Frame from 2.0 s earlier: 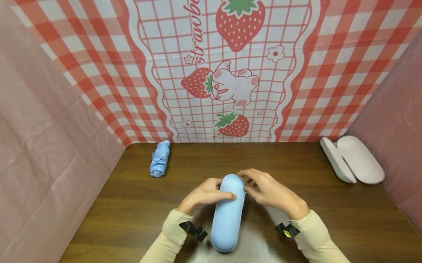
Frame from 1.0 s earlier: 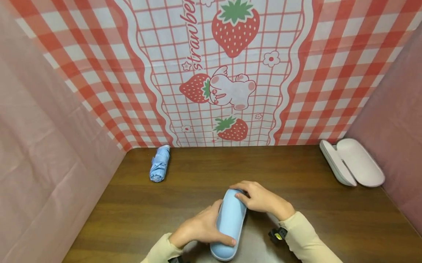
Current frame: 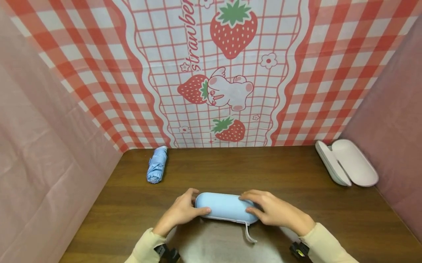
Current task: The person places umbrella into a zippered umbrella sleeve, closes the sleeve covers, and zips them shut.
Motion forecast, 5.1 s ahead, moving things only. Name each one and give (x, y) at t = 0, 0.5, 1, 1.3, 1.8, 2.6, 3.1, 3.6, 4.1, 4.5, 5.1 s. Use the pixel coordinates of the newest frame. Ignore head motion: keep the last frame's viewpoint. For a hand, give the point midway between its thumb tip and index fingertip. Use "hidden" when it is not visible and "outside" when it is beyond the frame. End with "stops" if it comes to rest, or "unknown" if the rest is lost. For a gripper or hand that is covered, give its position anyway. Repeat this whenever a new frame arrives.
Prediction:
light blue zippered umbrella case: (227, 207) (228, 209) (224, 203) (222, 202) (218, 193) (214, 180) (212, 172) (210, 166) stops
left hand: (209, 199) (211, 192) (214, 185) (215, 183) (214, 175) (213, 163) (212, 157) (212, 153) (211, 152) (212, 155) (233, 167)
right hand: (245, 202) (244, 210) (236, 210) (236, 210) (230, 203) (222, 189) (217, 181) (214, 174) (215, 172) (224, 172) (252, 169)

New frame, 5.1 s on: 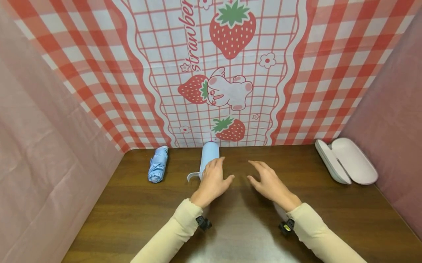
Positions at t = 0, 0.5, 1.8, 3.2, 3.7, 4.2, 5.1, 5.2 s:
mint green umbrella case with white lining: (345, 161) (345, 161) (342, 159) (339, 161) (334, 162) (329, 163) (318, 172) (317, 173)
left hand: (233, 166) (252, 180) (287, 202) (292, 211) (291, 204) (288, 198) (284, 196) (283, 196)
right hand: (252, 168) (273, 163) (344, 146) (368, 173) unknown

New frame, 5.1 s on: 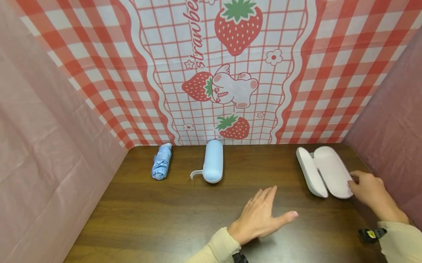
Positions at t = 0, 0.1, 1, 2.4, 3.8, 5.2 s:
mint green umbrella case with white lining: (324, 172) (322, 173) (317, 177) (298, 192) (272, 199) (257, 205)
left hand: (288, 196) (288, 196) (288, 197) (284, 183) (255, 187) (241, 183)
right hand: (354, 176) (352, 177) (341, 167) (317, 185) (291, 189) (272, 181)

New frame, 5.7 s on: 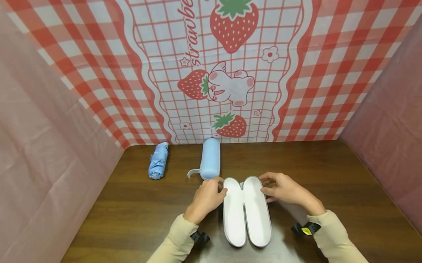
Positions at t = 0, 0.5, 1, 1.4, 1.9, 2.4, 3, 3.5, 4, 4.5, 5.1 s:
mint green umbrella case with white lining: (247, 211) (241, 215) (240, 216) (240, 216) (241, 216) (241, 217) (241, 216) (242, 213) stops
folded blue umbrella: (158, 161) (158, 161) (158, 161) (158, 161) (159, 161) (159, 161) (161, 170) (171, 171) (191, 179) (214, 190) (234, 204)
left hand: (229, 184) (224, 184) (195, 157) (169, 143) (161, 151) (164, 160) (167, 169) (175, 171) (194, 180) (215, 191) (238, 200)

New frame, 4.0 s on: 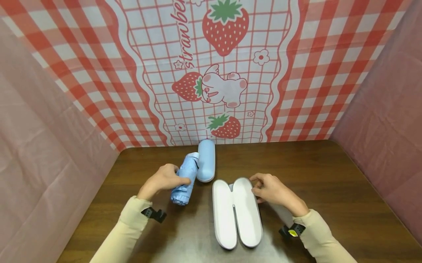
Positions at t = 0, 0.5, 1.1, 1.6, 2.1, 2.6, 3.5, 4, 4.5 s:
mint green umbrella case with white lining: (237, 212) (235, 212) (236, 211) (236, 207) (237, 206) (237, 205) (233, 204) stops
folded blue umbrella: (185, 179) (208, 189) (227, 202) (225, 206) stops
left hand: (189, 180) (209, 190) (232, 199) (234, 196) (236, 193) (221, 183) (225, 187) stops
right hand: (254, 185) (253, 185) (256, 185) (257, 181) (258, 179) (259, 179) (245, 184) (240, 191) (238, 188)

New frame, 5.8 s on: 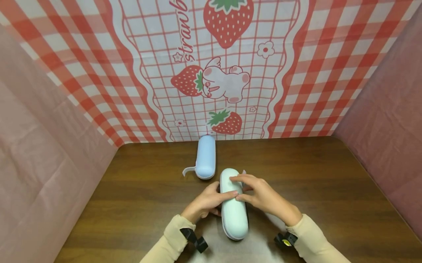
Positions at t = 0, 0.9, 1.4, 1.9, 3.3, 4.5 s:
mint green umbrella case with white lining: (233, 203) (230, 193) (226, 193) (224, 203) (221, 206) (221, 203)
left hand: (237, 187) (232, 177) (228, 180) (225, 187) (225, 189) (223, 186)
right hand: (237, 188) (241, 181) (242, 181) (239, 191) (241, 198) (243, 200)

